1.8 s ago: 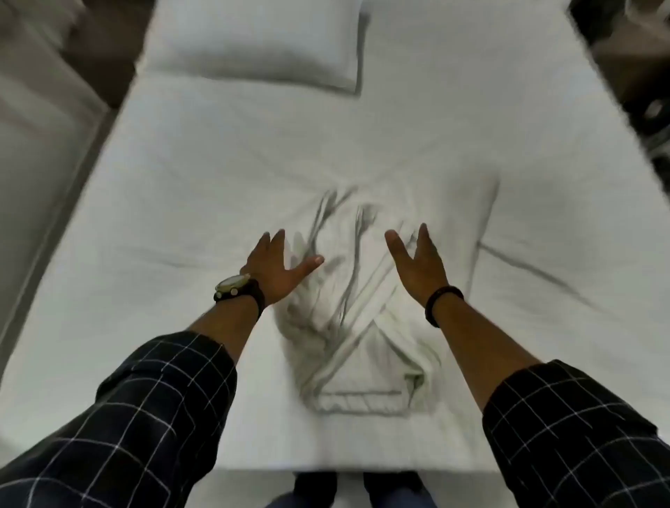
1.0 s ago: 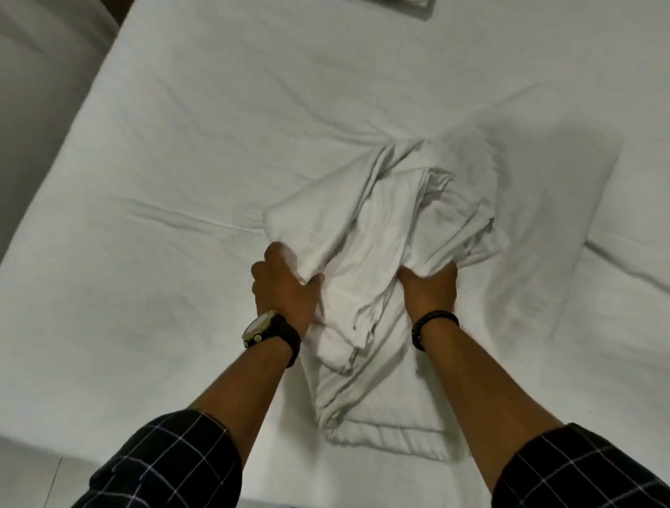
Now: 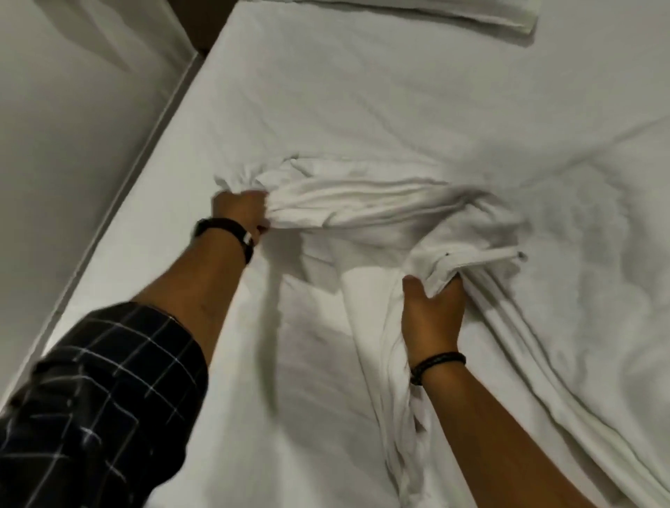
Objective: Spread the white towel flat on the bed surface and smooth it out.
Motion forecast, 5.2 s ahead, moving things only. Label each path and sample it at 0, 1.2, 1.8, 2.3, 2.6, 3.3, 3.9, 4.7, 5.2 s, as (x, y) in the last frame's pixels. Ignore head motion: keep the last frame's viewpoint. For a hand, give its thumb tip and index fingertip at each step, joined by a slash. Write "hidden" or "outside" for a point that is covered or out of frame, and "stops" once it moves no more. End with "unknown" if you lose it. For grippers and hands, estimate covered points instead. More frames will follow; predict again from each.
white towel: (408, 293) (300, 329) (269, 302) stops
left hand: (270, 192)/(257, 191) (239, 329)/(225, 332) (152, 324)/(137, 335) (193, 318)/(156, 290) (214, 326)/(181, 291) (213, 326)/(170, 303) (215, 327)/(171, 302) (215, 331)/(169, 302) (288, 368)/(251, 327)
right hand: (408, 275)/(423, 259) (259, 183)/(280, 159) (237, 153)/(262, 139) (218, 198)/(227, 162) (201, 267)/(197, 226) (228, 217)/(224, 178) (186, 173)/(210, 146) (300, 178)/(337, 146) (358, 267)/(389, 230)

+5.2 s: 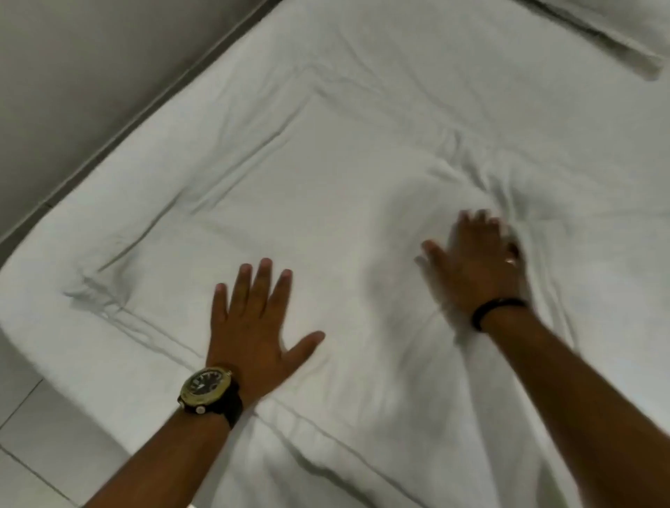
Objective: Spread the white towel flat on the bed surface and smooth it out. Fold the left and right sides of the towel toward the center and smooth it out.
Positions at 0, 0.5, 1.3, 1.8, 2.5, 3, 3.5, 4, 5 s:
white towel: (398, 325) (398, 325) (467, 324) (409, 308) (403, 305) (476, 346) (472, 346) (430, 313) (430, 313)
left hand: (316, 332)/(282, 275) (471, 369)/(422, 313) outside (643, 384)/(633, 370) (631, 364)/(617, 350) outside outside outside outside
right hand: (425, 245)/(465, 218) (541, 380)/(595, 334) outside outside outside outside outside outside outside

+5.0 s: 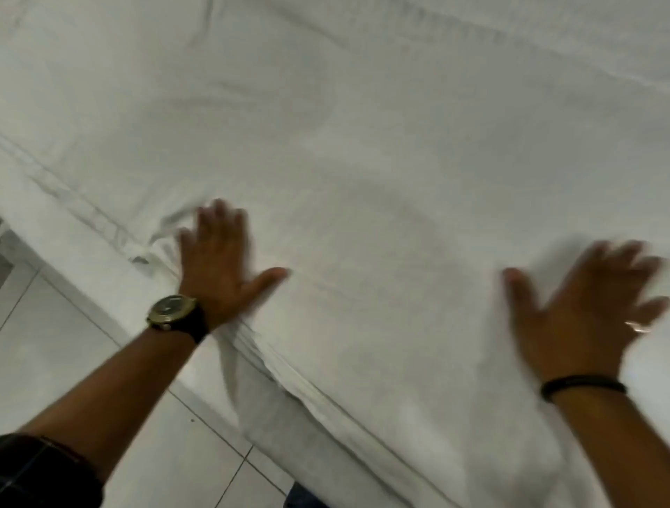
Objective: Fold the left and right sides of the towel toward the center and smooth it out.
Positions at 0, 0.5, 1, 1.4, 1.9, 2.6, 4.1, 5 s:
left hand: (284, 272)/(243, 215) (205, 211)/(173, 154) (122, 190)/(92, 149) (122, 169)/(134, 128) (53, 82)/(66, 38) (99, 3)/outside (63, 34)/(101, 15) (48, 25)/(82, 23)
right hand: (517, 268)/(608, 249) (276, 229)/(320, 190) (283, 210)/(338, 178) (129, 136)/(170, 116) (162, 23)/(206, 1) outside (28, 111)/(36, 147) (32, 44)/(54, 74)

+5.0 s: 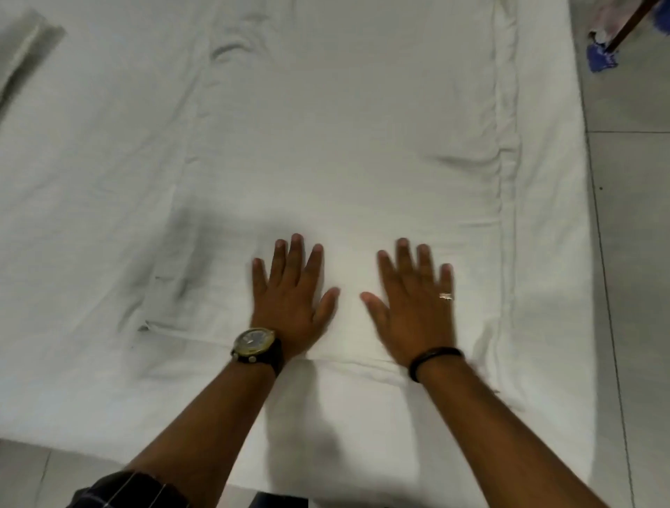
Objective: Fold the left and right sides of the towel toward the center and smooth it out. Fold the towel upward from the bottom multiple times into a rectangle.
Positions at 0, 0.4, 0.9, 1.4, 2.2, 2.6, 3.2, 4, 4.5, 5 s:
white towel: (351, 136) (351, 136) (371, 121) (353, 102) (331, 231) (315, 238) (338, 112) (333, 145) (332, 148) (331, 139)
left hand: (332, 292)/(314, 245) (228, 278)/(202, 242) (209, 267)/(174, 269) (192, 282)/(177, 282) outside/(143, 492) outside/(138, 507) (134, 75)/(150, 89) (289, 232)/(276, 176) (241, 300)/(240, 240) (208, 279)/(232, 231)
right hand: (367, 293)/(389, 256) (387, 283)/(439, 269) (404, 297)/(507, 301) (434, 325)/(471, 345) outside outside (504, 36)/(495, 58) (342, 223)/(377, 183) (359, 305)/(392, 246) (394, 303)/(392, 256)

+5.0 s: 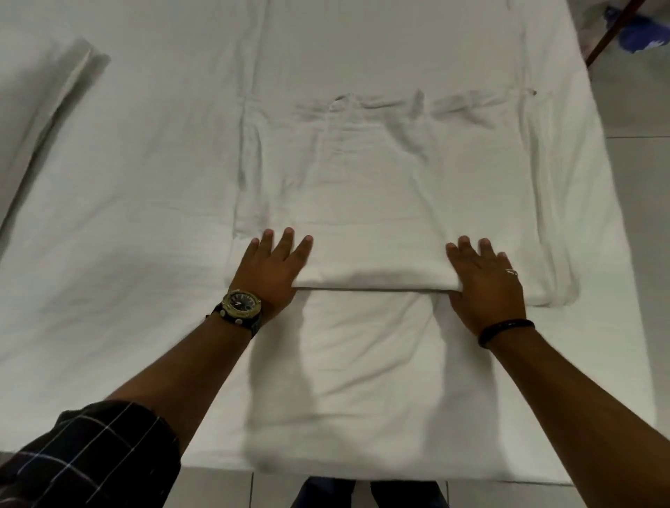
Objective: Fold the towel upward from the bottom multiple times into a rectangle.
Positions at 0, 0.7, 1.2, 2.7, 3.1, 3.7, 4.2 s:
white towel: (398, 152) (390, 302) (399, 253) (397, 178) (397, 178) (396, 173) (406, 310)
left hand: (281, 285)/(302, 239) outside/(269, 444) (241, 365)/(247, 350) (366, 225)/(359, 178) (338, 193)/(317, 153) (284, 265)/(310, 224) (264, 422)/(296, 382)
right hand: (459, 295)/(453, 254) outside/(462, 473) (531, 362)/(518, 349) (371, 209)/(387, 178) (449, 193)/(495, 176) (461, 275)/(461, 240) (466, 456)/(467, 421)

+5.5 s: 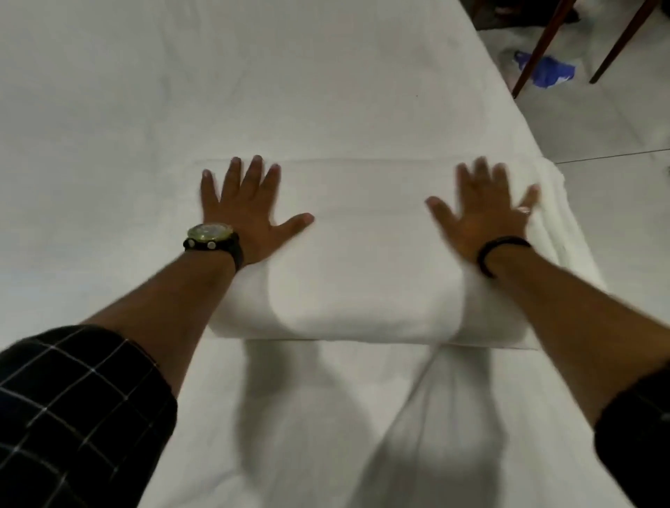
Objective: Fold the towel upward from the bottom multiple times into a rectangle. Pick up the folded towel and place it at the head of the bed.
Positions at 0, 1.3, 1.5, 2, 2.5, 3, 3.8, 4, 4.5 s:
white towel: (382, 249) (360, 256) (362, 303) (355, 374) (297, 468) outside hidden hidden outside
left hand: (309, 216)/(274, 167) (331, 269)/(299, 280) (292, 279)/(268, 273) (291, 370)/(262, 378) outside/(153, 476) unknown
right hand: (435, 201)/(464, 168) (333, 183)/(367, 162) (371, 216)/(395, 223) (404, 332)/(419, 322) (338, 442)/(347, 382) unknown

